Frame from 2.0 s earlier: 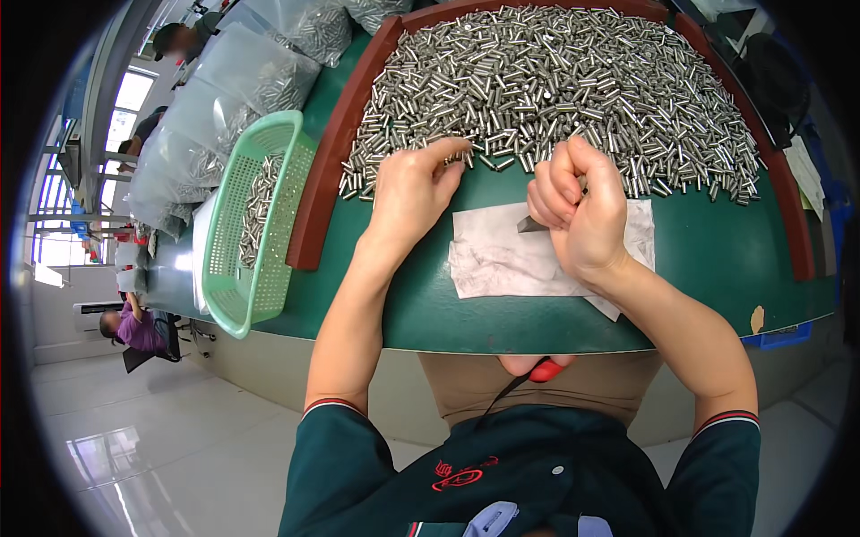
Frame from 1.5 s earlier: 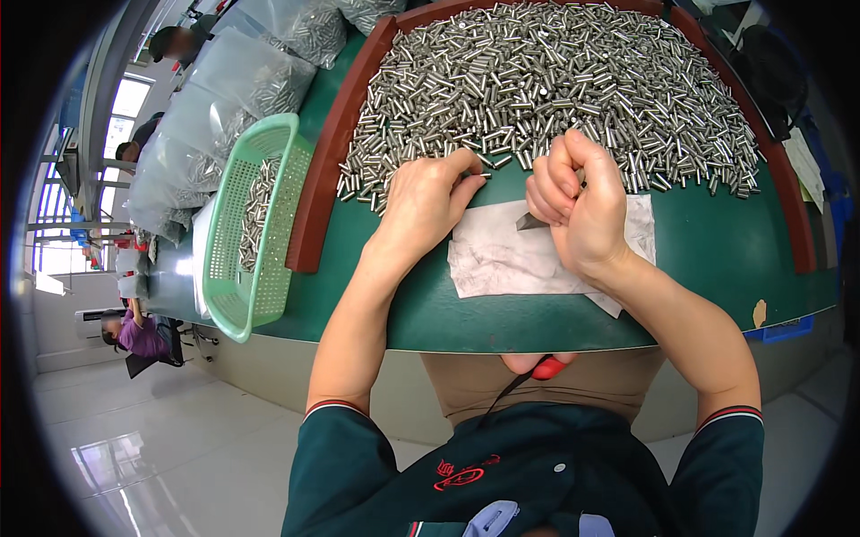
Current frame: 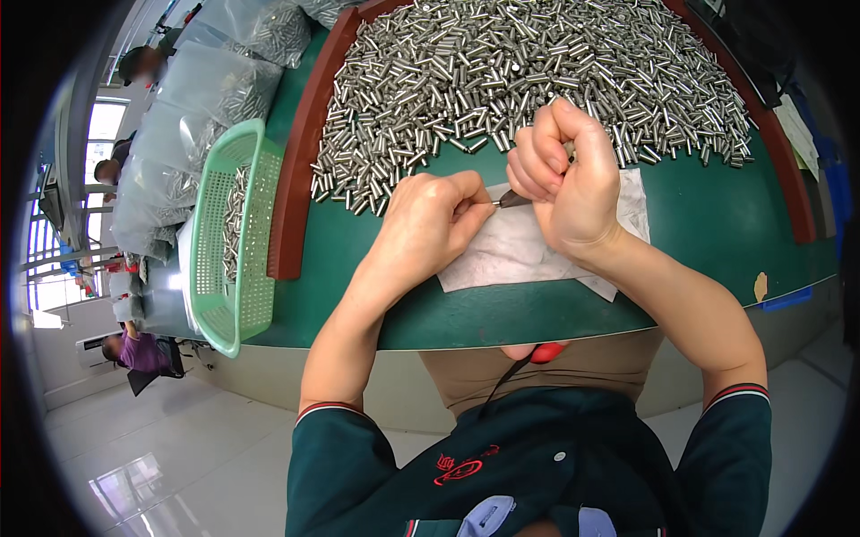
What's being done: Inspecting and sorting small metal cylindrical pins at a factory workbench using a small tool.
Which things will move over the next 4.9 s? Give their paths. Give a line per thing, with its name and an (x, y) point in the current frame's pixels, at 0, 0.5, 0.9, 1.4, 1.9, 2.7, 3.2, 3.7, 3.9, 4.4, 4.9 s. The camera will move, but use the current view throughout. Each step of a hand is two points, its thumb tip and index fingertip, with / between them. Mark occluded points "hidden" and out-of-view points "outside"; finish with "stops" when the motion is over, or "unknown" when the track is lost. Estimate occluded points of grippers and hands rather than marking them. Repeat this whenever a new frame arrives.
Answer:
small steel pin: (493, 204) (493, 203) (495, 204) (464, 150) hidden hidden hidden hidden hidden hidden hidden
left hand: (483, 207)/(472, 206) (484, 207)/(472, 206) (483, 207)/(478, 198) (455, 157)/(459, 166) (414, 128)/(429, 156) (454, 161)/(452, 154) (449, 138)/(456, 154) (442, 122)/(449, 145) (467, 151)/(459, 146) (451, 144)/(458, 141) (450, 145)/(463, 145)
right hand: (552, 114)/(563, 165) (556, 100)/(562, 163) (532, 115)/(537, 186) (538, 115)/(552, 174) (547, 108)/(555, 171) (541, 109)/(554, 172) stops

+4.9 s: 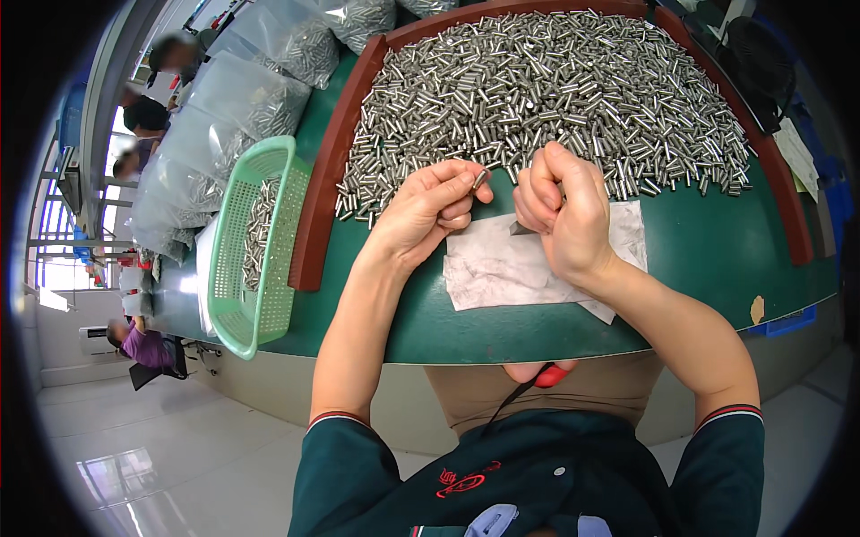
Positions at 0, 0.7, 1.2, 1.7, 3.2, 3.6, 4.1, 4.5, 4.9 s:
small steel pin: (480, 180) (506, 242) (507, 243) (508, 242) (480, 195) (484, 198) (481, 198) stops
handful of steel pins: hidden (470, 238) (469, 239) (470, 238) hidden hidden hidden (458, 218) (456, 216)
left hand: (468, 175)/(480, 176) (500, 248)/(485, 242) (501, 249)/(485, 245) (502, 249)/(485, 245) (474, 185)/(488, 192) (475, 190)/(488, 192) (475, 187)/(489, 192) (474, 184)/(489, 192) (472, 180)/(494, 188)

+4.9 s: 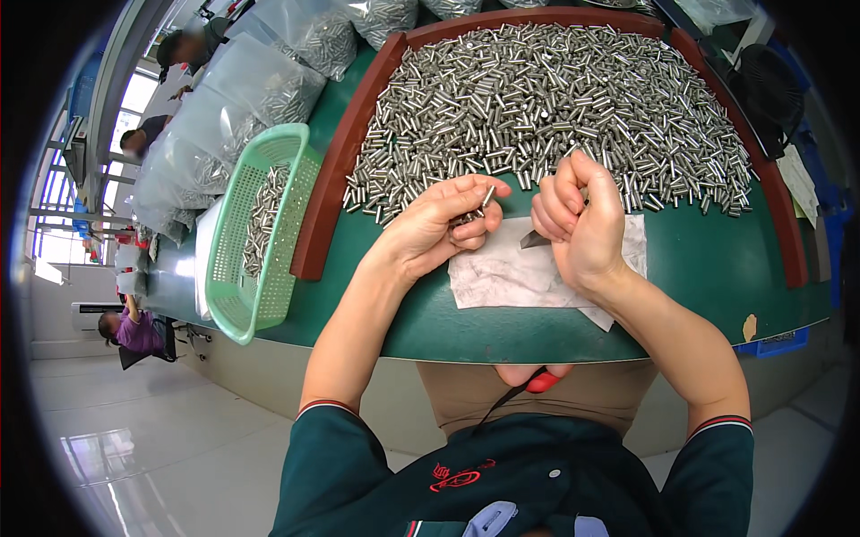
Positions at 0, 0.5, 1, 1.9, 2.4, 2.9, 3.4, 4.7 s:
dark metal scraping blade: (533, 240) (529, 240) (529, 241) (531, 240) (531, 242) (565, 212) (562, 234) (555, 239)
small steel pin: hidden hidden hidden (494, 190) (493, 190) (534, 241) (536, 237) (487, 182)
left hand: (483, 184)/(503, 193) (243, 159)/(245, 155) (387, 227)/(370, 209) (489, 199)/(488, 188) (488, 196)/(497, 191) (526, 246)/(524, 237) (526, 240)/(522, 237) (483, 183)/(491, 179)
right hand: (573, 154)/(577, 206) (571, 158)/(579, 205) (578, 152)/(582, 204) (571, 153)/(577, 204) (566, 158)/(574, 205) (616, 132)/(619, 182) (612, 154)/(612, 210) (583, 160)/(590, 213)

